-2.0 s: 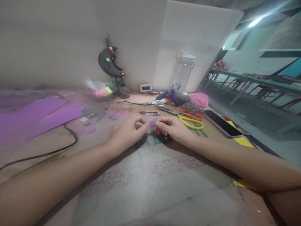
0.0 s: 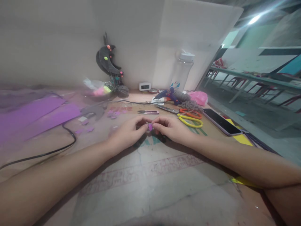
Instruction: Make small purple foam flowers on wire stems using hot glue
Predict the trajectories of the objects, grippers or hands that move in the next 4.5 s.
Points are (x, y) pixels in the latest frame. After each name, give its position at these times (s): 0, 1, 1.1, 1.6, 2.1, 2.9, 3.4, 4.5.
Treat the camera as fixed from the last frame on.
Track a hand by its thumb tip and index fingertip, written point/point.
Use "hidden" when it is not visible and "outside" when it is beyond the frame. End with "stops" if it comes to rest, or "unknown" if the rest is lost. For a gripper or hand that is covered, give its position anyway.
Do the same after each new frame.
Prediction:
left hand: (149, 125)/(154, 124) (150, 124)/(148, 128) (149, 123)/(148, 128) (151, 125)/(150, 119) (151, 126)/(148, 130) (152, 127)/(148, 130) (152, 127)/(153, 125) (151, 127)/(150, 127)
right hand: (152, 125)/(152, 129) (154, 123)/(153, 129) (156, 120)/(153, 126) (153, 125)/(152, 129) stops

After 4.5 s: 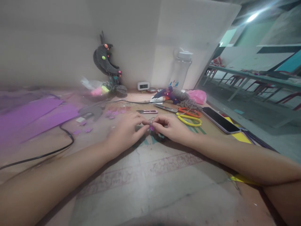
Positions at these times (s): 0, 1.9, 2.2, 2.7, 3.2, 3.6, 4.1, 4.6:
small purple foam piece with thin gray loop: (152, 128) (165, 106) (159, 113) (157, 115) (153, 120) (149, 119) (149, 124) (149, 122)
left hand: (149, 126)/(149, 127) (126, 103)/(128, 114) (144, 117)/(142, 121) (146, 121)/(149, 122) (152, 127)/(153, 129) (146, 119)/(147, 123) (147, 124)/(146, 129) (149, 123)/(149, 129)
right hand: (152, 125)/(153, 129) (165, 104)/(167, 111) (159, 109)/(162, 116) (157, 111)/(161, 118) (153, 116)/(156, 121) (150, 122)/(153, 126) stops

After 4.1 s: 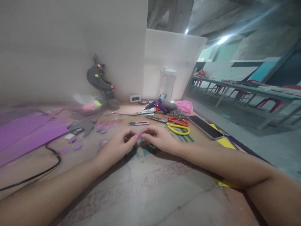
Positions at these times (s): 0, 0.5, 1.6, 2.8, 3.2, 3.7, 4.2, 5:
small purple foam piece with thin gray loop: (140, 136) (140, 135) (139, 134) (136, 132) (134, 129) stops
blue hot glue gun: (156, 105) (156, 105) (158, 106) (165, 125) (161, 131) stops
left hand: (138, 136)/(137, 142) (140, 135)/(140, 141) (138, 134)/(135, 141) (134, 133)/(132, 139) (133, 130)/(131, 136) stops
right hand: (141, 136)/(140, 137) (141, 134)/(142, 138) (161, 113)/(160, 105) (159, 130)/(162, 131) (154, 136)/(159, 135) stops

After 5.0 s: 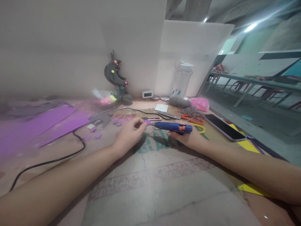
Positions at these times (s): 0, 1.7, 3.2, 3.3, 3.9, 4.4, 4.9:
blue hot glue gun: (173, 127) (179, 117) (170, 103) stops
right hand: (167, 132)/(172, 131) (172, 120)/(174, 127) (154, 129)/(152, 124) (157, 128)/(156, 131) (160, 130)/(156, 132) (160, 128)/(154, 126) (158, 131)/(158, 132)

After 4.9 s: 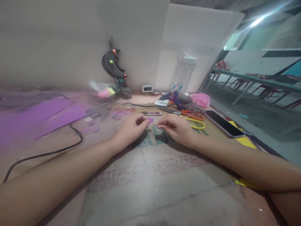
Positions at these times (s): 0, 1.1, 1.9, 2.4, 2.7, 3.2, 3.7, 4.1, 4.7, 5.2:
small purple foam piece with thin gray loop: (151, 120) (154, 123) (154, 124) (154, 122) (154, 121) (155, 123) (157, 117) (159, 115) (159, 117) (156, 122)
left hand: (151, 120)/(148, 126) (154, 123)/(151, 130) (153, 127)/(156, 122) (152, 124)/(153, 122) (152, 123)/(153, 121) (154, 126)/(156, 124) (153, 123)/(154, 114) (153, 124)/(156, 128) (149, 118)/(147, 123) (150, 118)/(150, 126)
right hand: (159, 126)/(158, 127) (156, 121)/(157, 127) (155, 122)/(156, 128) (156, 122)/(159, 128) (157, 122)/(160, 127) (156, 123)/(157, 127) (159, 117)/(160, 122) (160, 113)/(161, 119) (161, 116)/(162, 122) (159, 121)/(159, 126)

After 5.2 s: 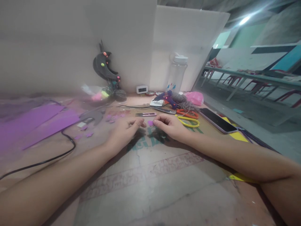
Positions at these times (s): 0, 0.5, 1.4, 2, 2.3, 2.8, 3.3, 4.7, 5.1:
small purple foam piece with thin gray loop: (150, 123) (151, 127) (148, 122) (150, 124) (149, 128) (147, 132) (149, 126) stops
left hand: (144, 120)/(145, 128) (149, 126)/(147, 133) (146, 122)/(144, 129) (148, 126)/(144, 132) (144, 121)/(147, 120) (146, 125)/(145, 128) (150, 128)/(148, 130) stops
right hand: (153, 122)/(154, 126) (152, 124)/(153, 130) (150, 124)/(148, 126) (150, 126)/(151, 129) (149, 128)/(151, 131) (149, 132)/(150, 135) (151, 128)/(151, 130) stops

